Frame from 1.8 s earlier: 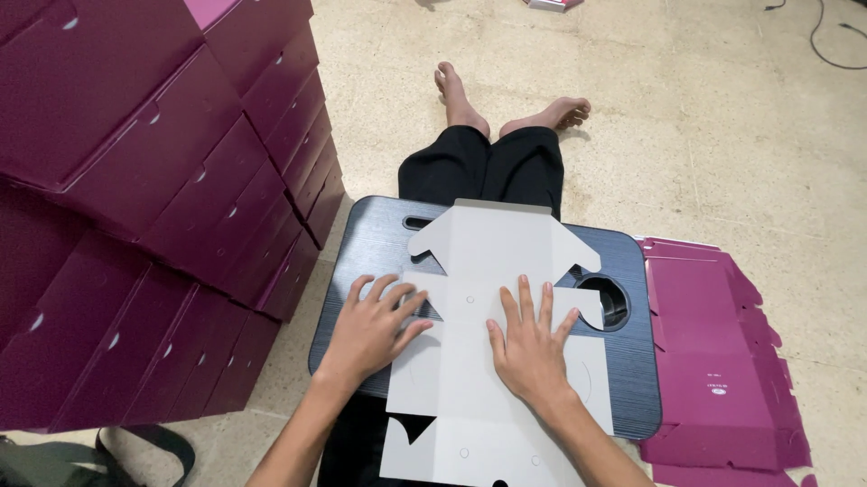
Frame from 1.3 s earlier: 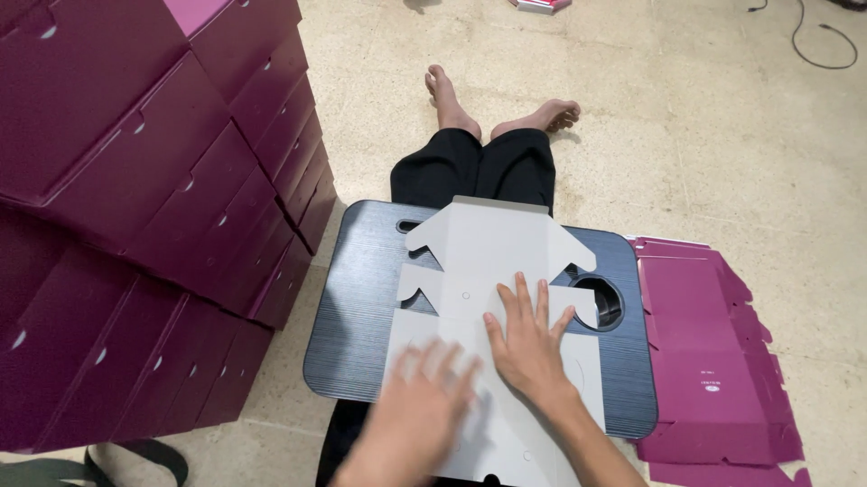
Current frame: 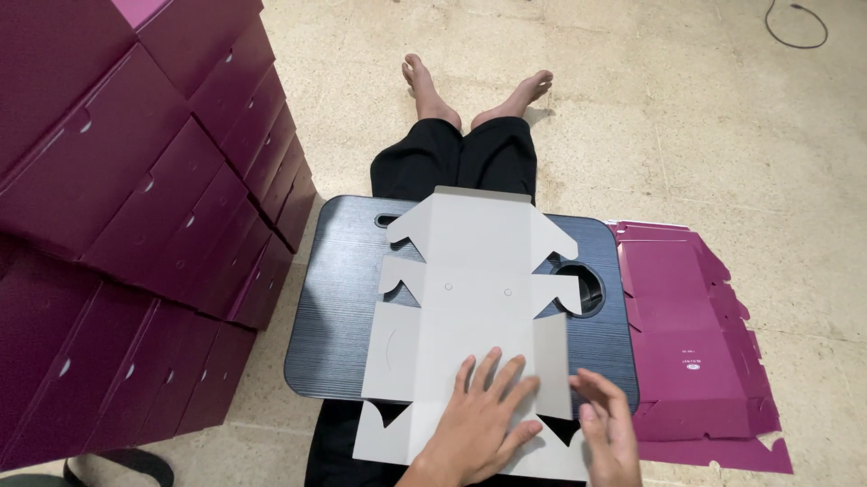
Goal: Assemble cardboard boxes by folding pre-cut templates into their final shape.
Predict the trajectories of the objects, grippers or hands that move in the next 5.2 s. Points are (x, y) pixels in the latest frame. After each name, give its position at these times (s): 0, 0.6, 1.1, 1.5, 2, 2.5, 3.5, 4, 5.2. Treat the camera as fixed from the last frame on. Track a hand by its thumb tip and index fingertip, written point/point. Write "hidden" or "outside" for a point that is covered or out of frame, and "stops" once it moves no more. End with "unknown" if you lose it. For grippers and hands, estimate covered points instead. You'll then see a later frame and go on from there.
left hand: (543, 426)/(533, 377) (502, 389)/(502, 346) (505, 387)/(508, 340) (502, 384)/(508, 339) (509, 387)/(510, 337) stops
right hand: (587, 408)/(582, 373) (511, 411)/(501, 381) (542, 309)/(592, 267) (528, 308)/(582, 263) (526, 313)/(580, 262) (528, 347)/(569, 285) (544, 366)/(542, 325) (522, 351)/(525, 315) (519, 449)/(531, 394)

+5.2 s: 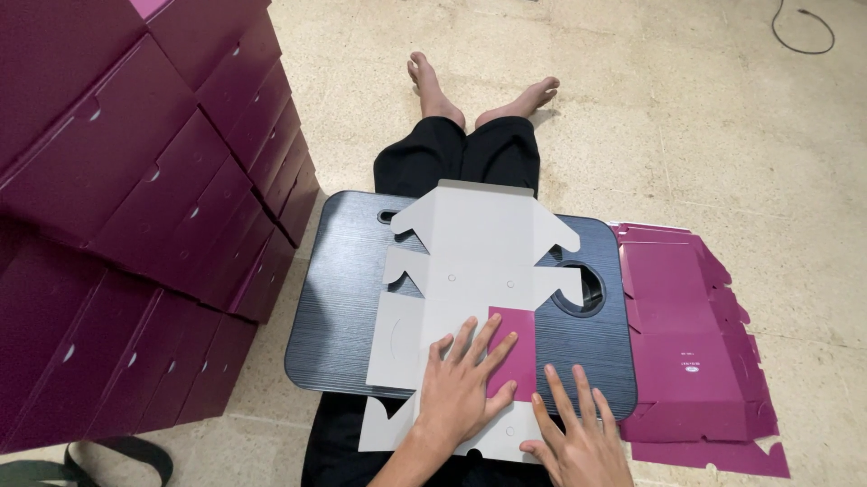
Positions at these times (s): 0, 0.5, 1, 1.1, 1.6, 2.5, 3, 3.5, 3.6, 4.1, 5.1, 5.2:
left hand: (514, 382)/(514, 331) (516, 378)/(512, 322) (486, 351)/(499, 348) (487, 351)/(499, 347) (450, 362)/(442, 330) (467, 400)/(461, 374) (449, 389)/(450, 362) (426, 337)/(433, 313) (427, 327)/(434, 298) (436, 333)/(436, 298) (438, 382)/(440, 305) (438, 387)/(440, 305)
right hand: (520, 445)/(532, 391) (485, 448)/(503, 402) (489, 427)/(495, 384) (492, 418)/(506, 374) (469, 392)/(477, 344) (486, 395)/(469, 350) (463, 395)/(465, 352) (470, 384)/(466, 358) (472, 382)/(466, 357) (462, 384)/(466, 352) stops

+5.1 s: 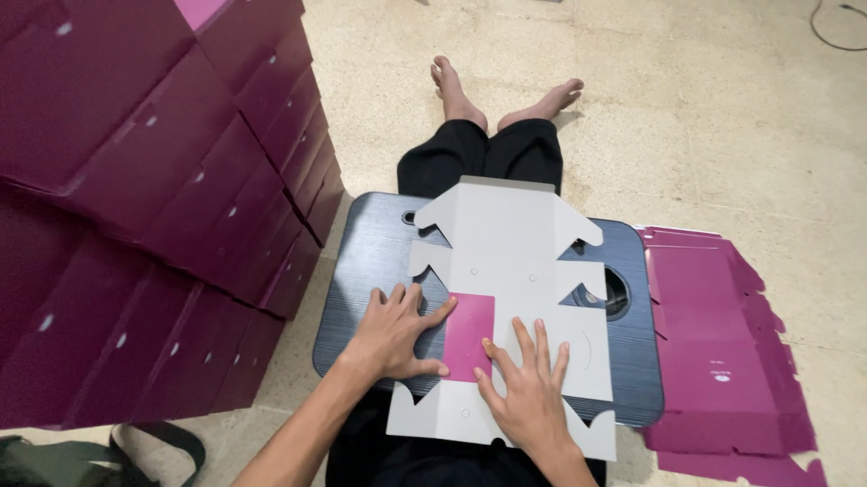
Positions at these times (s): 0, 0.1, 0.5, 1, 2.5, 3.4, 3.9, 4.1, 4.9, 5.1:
left hand: (452, 372)/(455, 298) (452, 377)/(456, 297) (461, 361)/(458, 286) (474, 354)/(455, 300) (468, 412)/(440, 386) (456, 447)/(451, 392) (466, 359)/(459, 338) (465, 347)/(455, 327) (450, 384)/(463, 367) (455, 374)/(467, 350)
right hand: (479, 374)/(484, 344) (478, 374)/(484, 344) (478, 374)/(483, 342) (479, 373)/(485, 343) (507, 363)/(503, 341) (519, 363)/(507, 351) (529, 409)/(520, 390) (509, 409)/(505, 377) (453, 381)/(499, 317) (452, 379)/(504, 307)

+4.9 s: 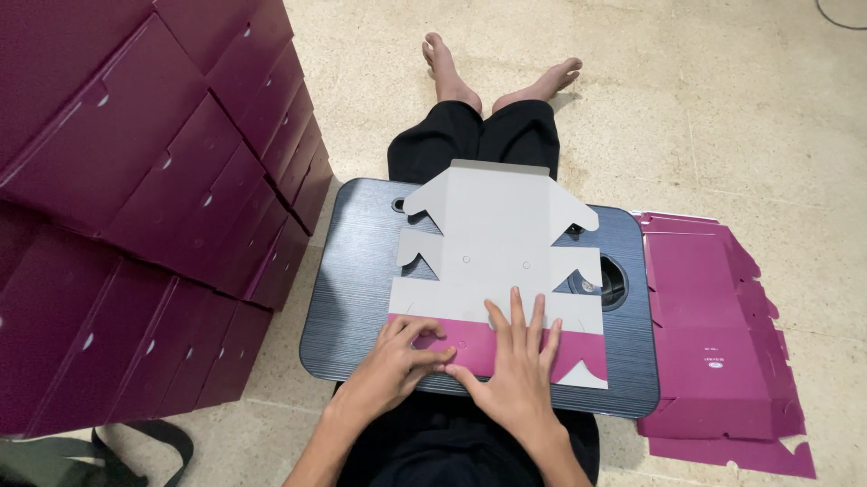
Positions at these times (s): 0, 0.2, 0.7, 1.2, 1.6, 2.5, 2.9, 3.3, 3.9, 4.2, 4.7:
white and magenta cardboard box template: (496, 295) (495, 295) (495, 296) (495, 295) (493, 294) (494, 294) (492, 294) (501, 285) (555, 290) (553, 294) (526, 293)
left hand: (443, 372)/(457, 355) (448, 362)/(461, 338) (452, 363)/(461, 330) (451, 362)/(459, 333) (448, 362)/(457, 335) (448, 367)/(468, 345) (444, 366)/(466, 336) (464, 354)/(485, 309) (439, 291)/(458, 290) (391, 313)/(455, 294) (399, 363)/(414, 332)
right hand: (446, 369)/(493, 304) (445, 367)/(499, 294) (450, 366)/(505, 294) (484, 367)/(551, 300) (522, 372)/(592, 319) (564, 375)/(593, 335) (572, 372)/(588, 334) (595, 370)/(624, 338) (482, 429)/(475, 409) (512, 377)/(505, 346) (471, 355)/(483, 311)

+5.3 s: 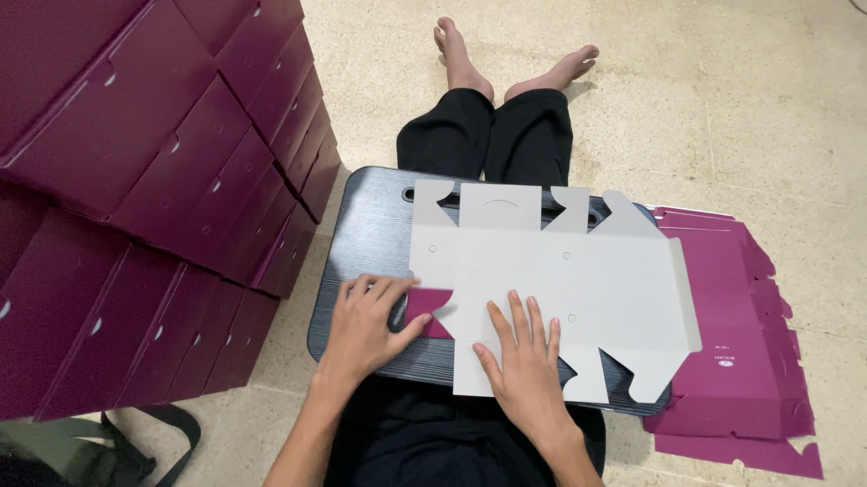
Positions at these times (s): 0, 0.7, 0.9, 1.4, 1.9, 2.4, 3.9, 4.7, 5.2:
left hand: (429, 318)/(414, 286) (399, 326)/(427, 304) (402, 328)/(425, 307) (406, 324)/(423, 302) (407, 319)/(420, 301) (408, 320)/(420, 300) (413, 321)/(422, 301) (413, 323)/(432, 279) (451, 410)/(433, 379)
right hand: (477, 348)/(491, 305) (464, 338)/(486, 295) (426, 337)/(449, 264) (408, 331)/(441, 252) (419, 330)/(440, 252) (433, 329)/(439, 266) (435, 330)/(439, 260) (457, 316)/(447, 270) (478, 300)/(477, 257)

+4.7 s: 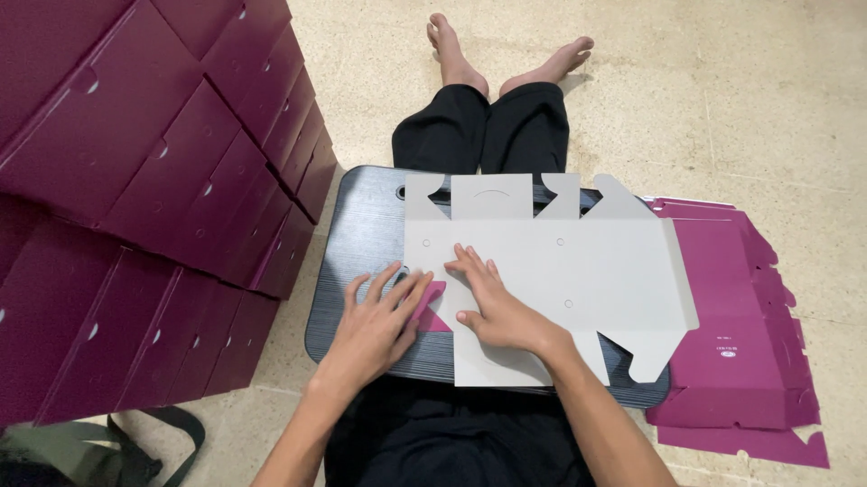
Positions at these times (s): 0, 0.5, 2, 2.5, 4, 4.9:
left hand: (414, 323)/(433, 279) (454, 409)/(435, 378) (429, 263)/(417, 225) (428, 269)/(410, 242) (439, 293)/(423, 261) (441, 295)/(421, 262)
right hand: (458, 315)/(447, 269) (479, 298)/(477, 255) (478, 306)/(481, 269) (456, 236)/(471, 190) (439, 234)/(443, 175) (417, 235)/(442, 168)

